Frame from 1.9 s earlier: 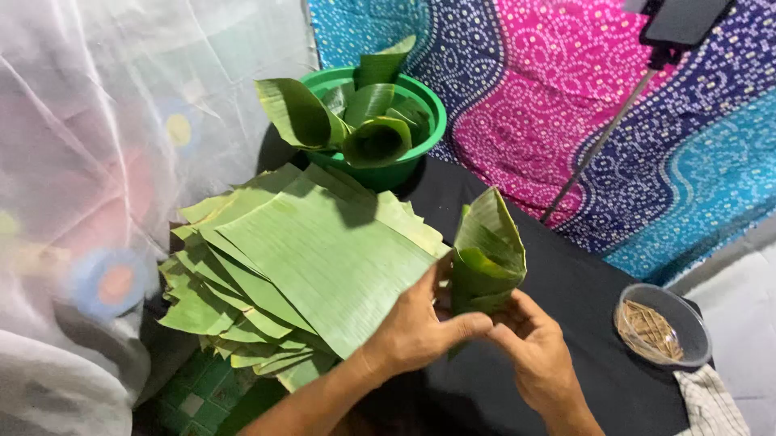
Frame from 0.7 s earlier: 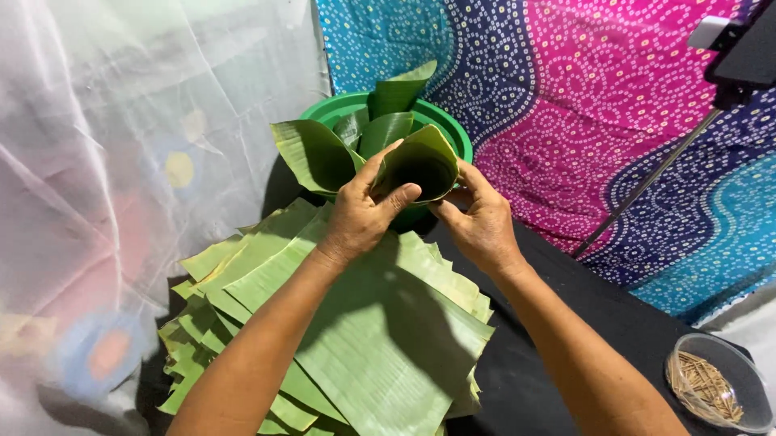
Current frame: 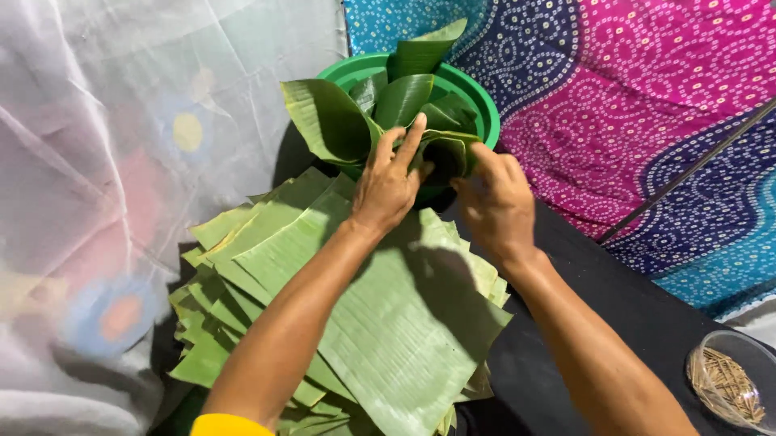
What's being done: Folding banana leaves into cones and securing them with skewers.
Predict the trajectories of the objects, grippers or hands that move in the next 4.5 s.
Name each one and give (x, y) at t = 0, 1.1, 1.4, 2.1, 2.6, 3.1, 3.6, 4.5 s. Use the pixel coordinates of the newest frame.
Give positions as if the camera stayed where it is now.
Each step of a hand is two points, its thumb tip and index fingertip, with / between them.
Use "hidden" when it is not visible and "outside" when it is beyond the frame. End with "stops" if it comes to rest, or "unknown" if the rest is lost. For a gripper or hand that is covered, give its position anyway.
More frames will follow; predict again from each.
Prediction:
rolled banana leaf cone: (441, 155) (424, 176) stops
banana leaf sheet: (376, 309) (389, 322) (393, 324) (385, 327) (508, 377) outside outside outside
left hand: (414, 169)/(421, 118) (303, 239)/(289, 211) (306, 251)/(290, 224) (296, 260)/(271, 213) (392, 301)/(394, 299) (490, 380)/(491, 360) (491, 383)/(499, 354) (489, 387)/(488, 349)
right hand: (459, 184)/(473, 147) (471, 362)/(472, 370) (469, 365)/(468, 370) (462, 367)/(459, 348) (594, 418)/(593, 415) outside outside outside

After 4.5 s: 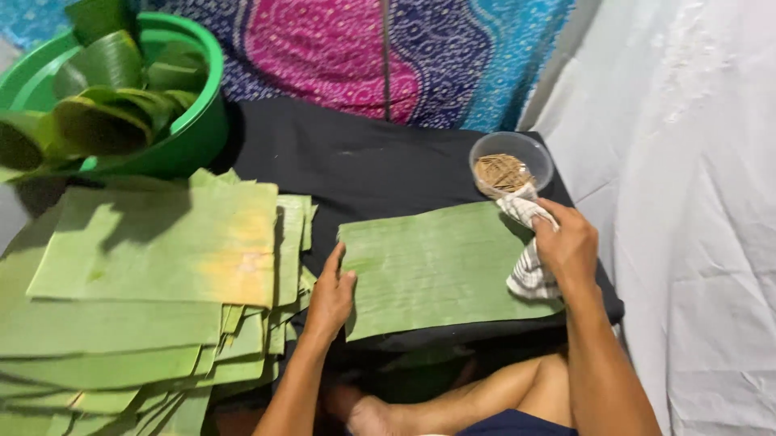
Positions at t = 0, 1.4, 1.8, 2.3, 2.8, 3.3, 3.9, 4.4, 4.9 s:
banana leaf sheet: (443, 269) (456, 266) (429, 268) (452, 258) (433, 266) (440, 254) (460, 257) stops
white checkered cloth: (531, 246) (396, 287) (470, 270) (410, 269) (481, 250) (540, 249) (585, 279) (428, 281) (392, 291)
left hand: (352, 272)/(341, 245) (347, 275)/(339, 254) (346, 274)/(339, 253) (345, 274)/(345, 253) (342, 275)/(344, 258) (357, 243)/(372, 221) (354, 314)/(374, 316) (371, 294)/(347, 262) (361, 287)/(342, 254)
right hand: (537, 219)/(540, 201) (370, 275)/(357, 254) (441, 268)/(439, 236) (389, 265)/(375, 245) (452, 241)/(453, 213) (557, 236)/(561, 213) (609, 260)/(615, 239) (412, 263)/(414, 244) (364, 281)/(359, 254)

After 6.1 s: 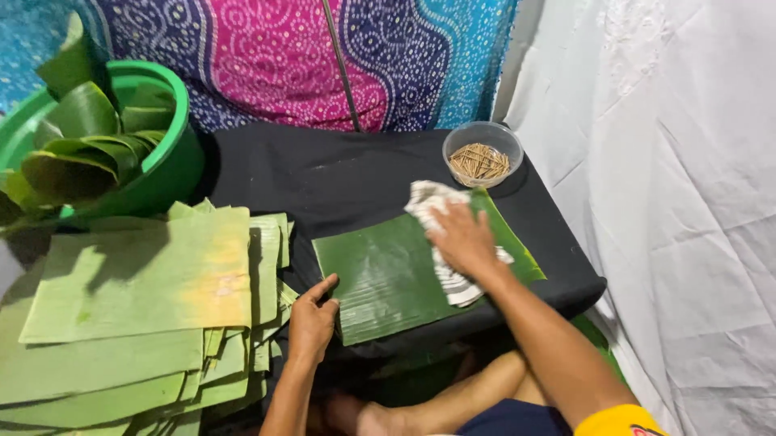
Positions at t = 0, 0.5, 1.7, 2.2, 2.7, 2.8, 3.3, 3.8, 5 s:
banana leaf sheet: (418, 269) (400, 241) (404, 250) (412, 251) (412, 254) (412, 254) (397, 263) (401, 264) (418, 266)
white checkered cloth: (453, 242) (531, 226) (537, 229) stops
left hand: (336, 301)/(334, 276) (303, 277)/(307, 243) (400, 282)/(381, 247) (405, 258)/(395, 235) (398, 227)/(393, 206) (397, 227)/(393, 206) (392, 226)/(397, 209) (400, 222)/(393, 206) (398, 220)/(417, 213)
right hand: (429, 235)/(433, 206) (536, 206)/(537, 191) (502, 228)/(472, 228) (487, 240)/(475, 229) (479, 246)/(470, 226) (479, 245)/(471, 225) (477, 285)/(448, 264) (479, 285)/(457, 264) (496, 284)/(480, 256)

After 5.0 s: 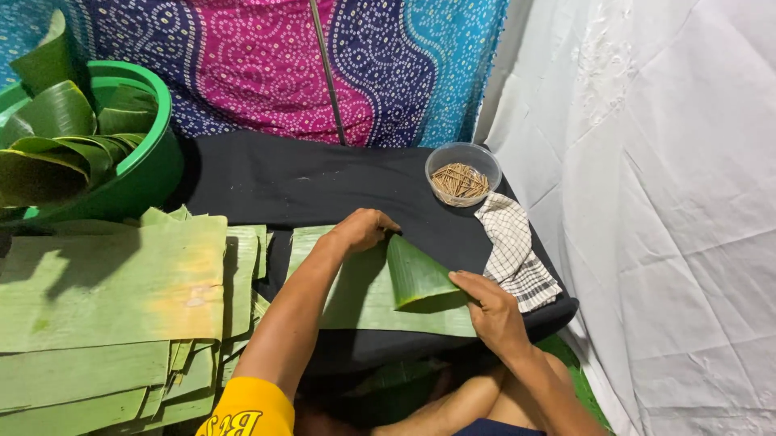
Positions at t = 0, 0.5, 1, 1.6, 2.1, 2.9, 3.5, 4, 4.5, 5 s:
banana leaf sheet: (398, 281) (403, 281) (400, 284) (400, 292) (400, 287) (398, 304) (391, 310) (411, 307) (402, 218) (401, 230)
left hand: (380, 235)/(399, 228) (385, 232)/(402, 229) (383, 235)/(385, 231) (373, 237)/(377, 233) (372, 238)/(377, 231) (358, 249)/(360, 244) (342, 275)/(359, 254) (371, 303)/(380, 284) (368, 248)/(370, 237) (390, 260)/(373, 240)
right hand: (473, 302)/(458, 273) (479, 296)/(470, 270) (463, 268)/(450, 253) (442, 302)/(450, 276) (423, 282)/(427, 278) (433, 280)/(422, 266) (418, 281)/(405, 271) (427, 274)/(414, 257) (513, 241)/(487, 234) (477, 271)/(428, 245)

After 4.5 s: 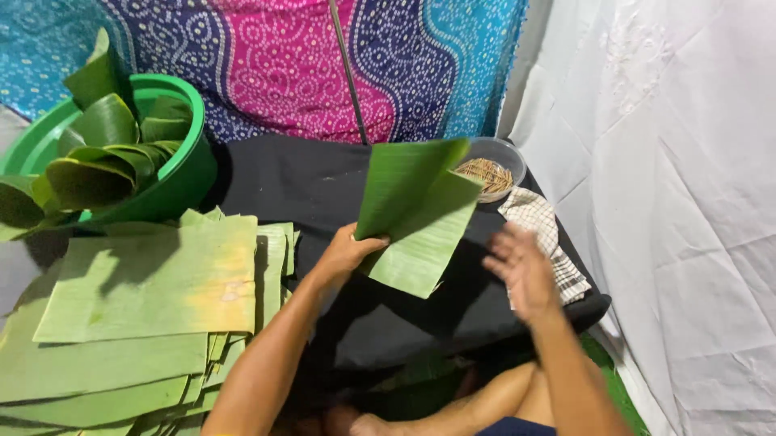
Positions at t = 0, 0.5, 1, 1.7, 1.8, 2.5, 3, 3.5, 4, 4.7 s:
banana leaf sheet: (418, 212) (417, 223) (419, 222) (396, 256) (396, 262) (387, 263) (389, 265) (400, 268) (396, 261) (383, 246)
left hand: (385, 242)/(387, 232) (407, 253)/(390, 234) (432, 280)/(418, 254) (391, 264)/(388, 254) (392, 268)/(384, 267) (390, 257)/(396, 262) (398, 279)/(395, 249) (395, 269)/(400, 240) (388, 278)/(396, 227) (395, 261)/(391, 249)
right hand: (531, 232)/(505, 226) (493, 262)/(444, 238) (417, 263)/(424, 229) (401, 314)/(418, 243) (399, 320)/(417, 241) (425, 293)/(409, 246) (424, 302)/(412, 247) (405, 299)/(398, 280) (395, 300)/(395, 281) (392, 298)/(394, 263)

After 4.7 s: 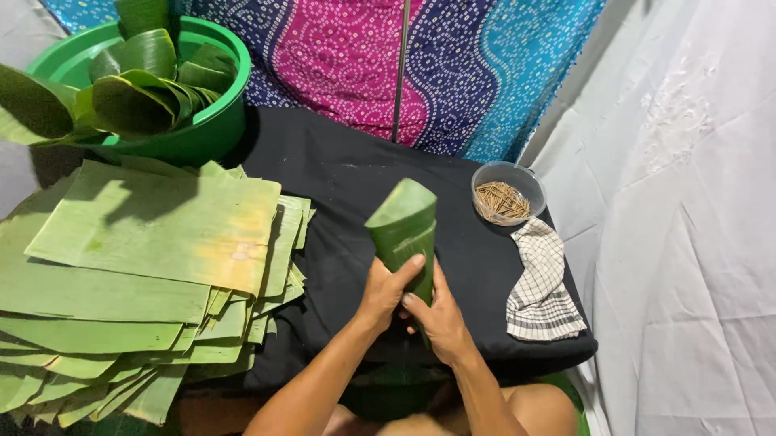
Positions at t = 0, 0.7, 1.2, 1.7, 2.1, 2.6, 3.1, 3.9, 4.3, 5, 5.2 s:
banana leaf sheet: (407, 242) (400, 230) (411, 238) (406, 230) (469, 217) (476, 208) (471, 211) (405, 234) (391, 243) (399, 251) (402, 250)
small wooden skewer: hidden hidden hidden hidden hidden hidden hidden (415, 271) (403, 280) (404, 293) (411, 299)
left hand: (419, 259)/(413, 247) (420, 249)/(406, 237) (429, 258)/(407, 239) (420, 254)/(404, 244) (486, 241)/(462, 223) (495, 231)/(472, 218) (479, 230)/(465, 216) (399, 263)/(389, 237) (388, 279)/(379, 249) (398, 295)/(367, 248) (394, 295)/(372, 251)
right hand: (406, 294)/(413, 261) (408, 306)/(430, 266) (518, 224)/(517, 214) (510, 210)/(506, 202) (501, 218)/(498, 211) (509, 220)/(506, 216) (517, 192)/(513, 187) (423, 285)/(423, 269) (412, 292)/(410, 281) (412, 302)/(413, 289) (415, 301)/(423, 278)

